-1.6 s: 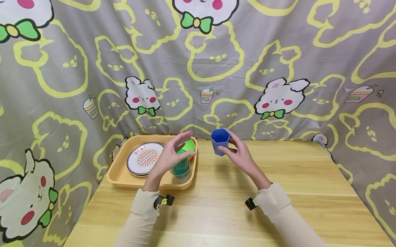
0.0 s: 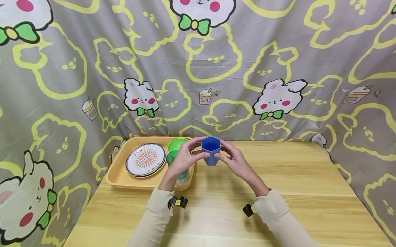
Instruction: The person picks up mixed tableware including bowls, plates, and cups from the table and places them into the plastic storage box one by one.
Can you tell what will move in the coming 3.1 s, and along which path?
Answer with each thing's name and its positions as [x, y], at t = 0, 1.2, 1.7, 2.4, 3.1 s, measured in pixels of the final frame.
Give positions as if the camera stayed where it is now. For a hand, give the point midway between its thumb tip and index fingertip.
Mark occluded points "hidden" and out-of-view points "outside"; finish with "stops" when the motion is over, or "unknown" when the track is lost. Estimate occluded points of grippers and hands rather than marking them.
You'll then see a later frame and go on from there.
blue hexagonal plastic cup: [211, 151] [192, 145] [175, 146] [177, 157] [177, 162]
left hand: [209, 146] [189, 141] [173, 141] [174, 154] [175, 159]
right hand: [215, 147] [215, 147] [221, 151] [235, 157] [239, 163]

